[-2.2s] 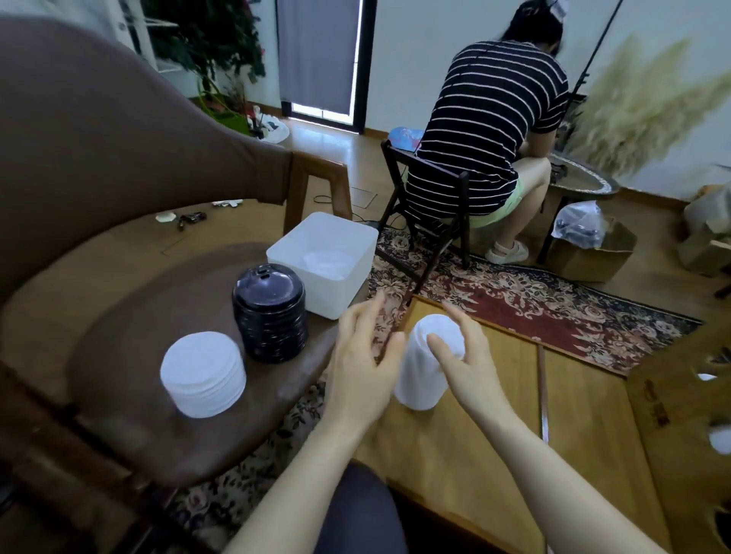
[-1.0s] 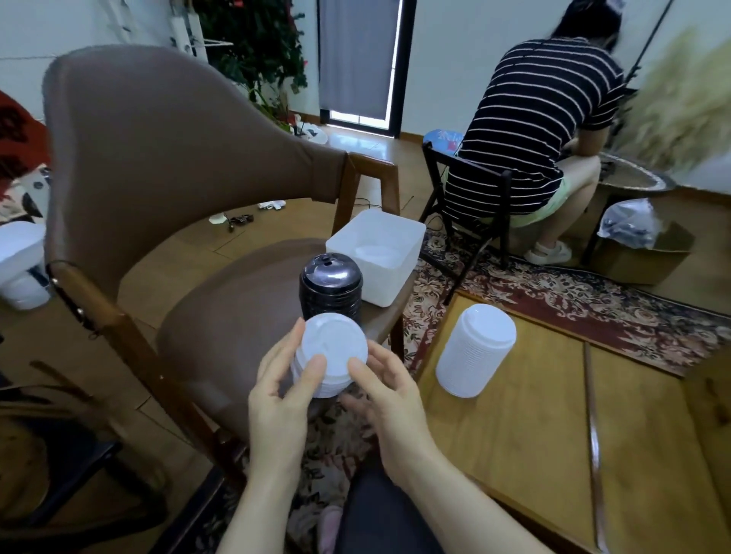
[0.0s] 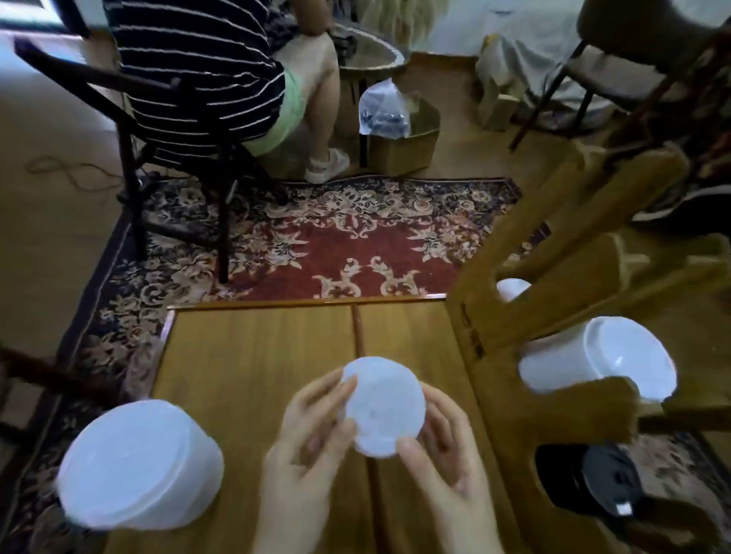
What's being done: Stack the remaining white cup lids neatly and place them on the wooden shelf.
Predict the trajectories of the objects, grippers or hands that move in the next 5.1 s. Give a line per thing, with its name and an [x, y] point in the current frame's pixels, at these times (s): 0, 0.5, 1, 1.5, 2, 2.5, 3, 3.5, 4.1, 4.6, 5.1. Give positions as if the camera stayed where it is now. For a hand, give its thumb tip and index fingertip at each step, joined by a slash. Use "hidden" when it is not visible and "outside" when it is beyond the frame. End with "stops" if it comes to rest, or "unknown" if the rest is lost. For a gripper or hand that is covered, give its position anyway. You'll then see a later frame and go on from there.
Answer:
short stack of white cup lids: [383, 406] [622, 285] [657, 177] [568, 255] [541, 277] [534, 293] [537, 290] [540, 283] [534, 281] stops
left hand: [361, 426]/[358, 392] [606, 299]/[609, 257] [642, 163]/[614, 152] [569, 231]/[527, 247] [540, 259]/[508, 267] [517, 271]/[499, 273] [534, 266]/[514, 275] [541, 262]/[524, 278] [545, 234]/[525, 234] [340, 299]/[315, 222] [93, 468]/[40, 430]
right hand: [391, 457]/[410, 400] [696, 285]/[697, 273] outside/[705, 154] [614, 241]/[589, 252] [581, 264]/[562, 266] [574, 273]/[564, 275] [581, 271]/[559, 268] [588, 259]/[558, 269] [668, 220]/[637, 210] [565, 203]/[523, 142] [137, 445]/[223, 369]

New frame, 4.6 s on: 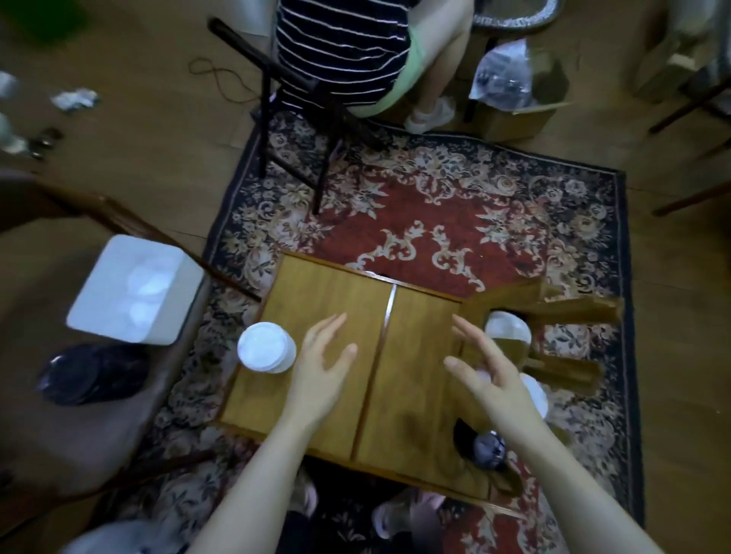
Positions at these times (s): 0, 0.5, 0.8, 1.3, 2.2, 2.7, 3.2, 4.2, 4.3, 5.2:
stack of white cup lids: [265, 347] [265, 347] [264, 347] [257, 344] [517, 327] [571, 335] [544, 333] [525, 335] [521, 330] [521, 330]
left hand: [352, 345]/[350, 314] [248, 353]/[227, 326] [254, 344]/[243, 322] [248, 338]/[241, 318] [501, 316]/[491, 295] [555, 318]/[551, 305] [542, 317]/[518, 311] [509, 318]/[500, 306] [495, 320]/[489, 303] [257, 346]/[243, 325]
right hand: [443, 355]/[450, 314] [268, 358]/[302, 326] [259, 350]/[287, 335] [251, 345]/[278, 331] [544, 340]/[542, 311] [607, 348]/[598, 323] [568, 338]/[567, 321] [558, 342]/[557, 328] [564, 339]/[567, 320] [273, 352]/[301, 325]

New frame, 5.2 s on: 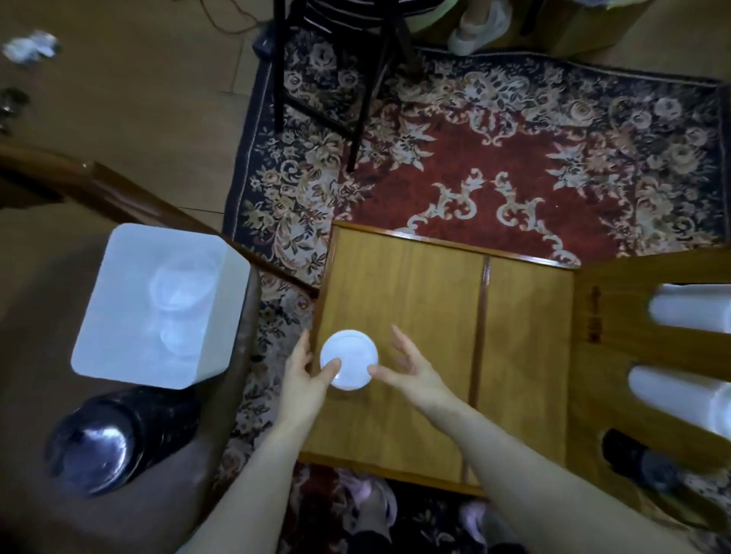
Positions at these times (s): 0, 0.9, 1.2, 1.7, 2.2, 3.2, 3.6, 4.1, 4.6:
stack of white cup lids: [348, 359] [523, 376] outside outside outside outside stops
left hand: [338, 358]/[311, 328] [524, 397]/[480, 332] outside outside outside outside [462, 425]/[431, 377] outside [41, 448]/[41, 416]
right hand: [365, 368]/[389, 323] [542, 398]/[538, 350] outside outside outside outside [638, 472]/[629, 377] [150, 551]/[129, 464] [96, 467]/[173, 391]

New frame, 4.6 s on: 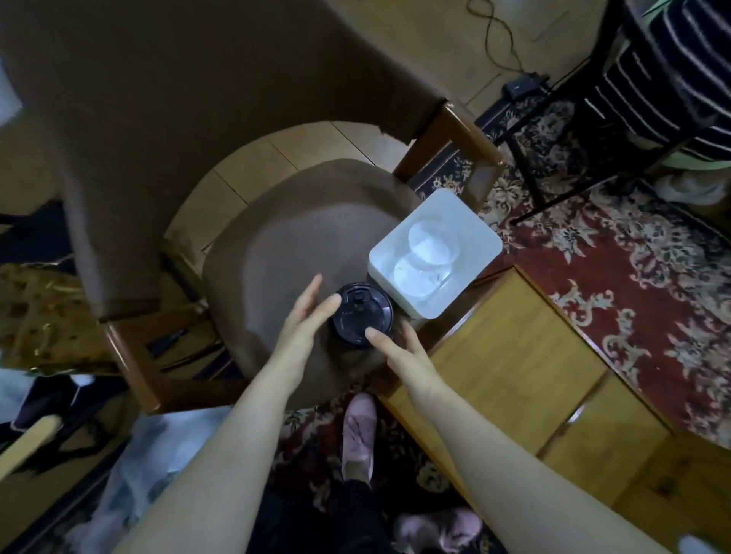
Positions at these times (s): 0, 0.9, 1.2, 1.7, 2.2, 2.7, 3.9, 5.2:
stack of black cup lids: [362, 314] [367, 326] [408, 367] [650, 511] outside outside outside outside
left hand: [342, 295]/[325, 271] [354, 316]/[352, 298] [400, 361]/[394, 336] [685, 527]/[635, 456] outside outside outside [682, 485]/[699, 443]
right hand: [364, 330]/[393, 311] [367, 350]/[384, 318] [419, 383]/[425, 349] outside/[665, 495] outside outside outside outside

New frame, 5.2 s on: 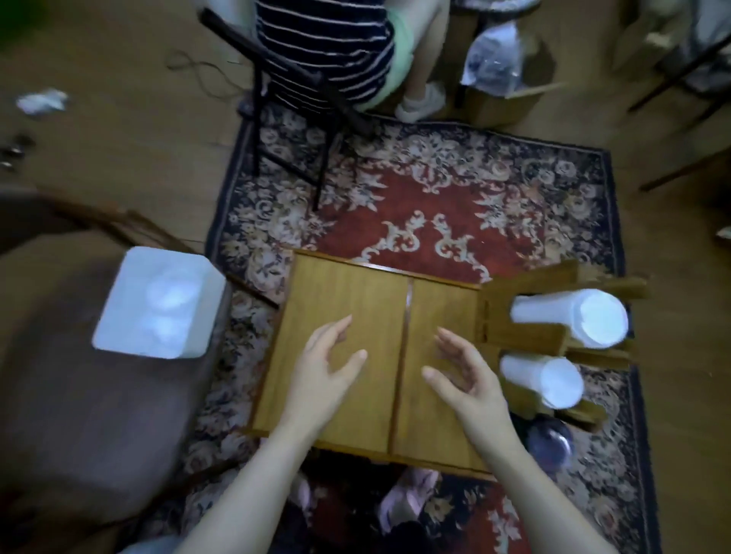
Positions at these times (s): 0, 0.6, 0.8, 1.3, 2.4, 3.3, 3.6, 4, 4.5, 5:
small bunch of white cup lids: [174, 290] [174, 290] [166, 288] [119, 311] [75, 337] [305, 304] [417, 328] [536, 378] [555, 383] [545, 378]
small bunch of white cup lids: [168, 328] [168, 328] [168, 328] hidden [176, 318] [307, 309] [419, 329] [541, 380] [560, 386] [551, 381]
left hand: [364, 350]/[356, 314] [102, 337]/[98, 310] [108, 339]/[110, 319] [94, 323]/[67, 287] [32, 330]/[30, 322] [284, 294]/[292, 272] [413, 312]/[412, 295] [521, 376]/[517, 356] [548, 372]/[532, 361] [540, 364]/[527, 353]
right hand: [423, 369]/[432, 330] [154, 310]/[149, 287] [155, 320]/[170, 320] [106, 298]/[91, 311] [175, 330]/[150, 296] [274, 343]/[309, 264] [436, 337]/[452, 297] [572, 392]/[578, 374] [590, 395]/[587, 382] [581, 394]/[575, 378]

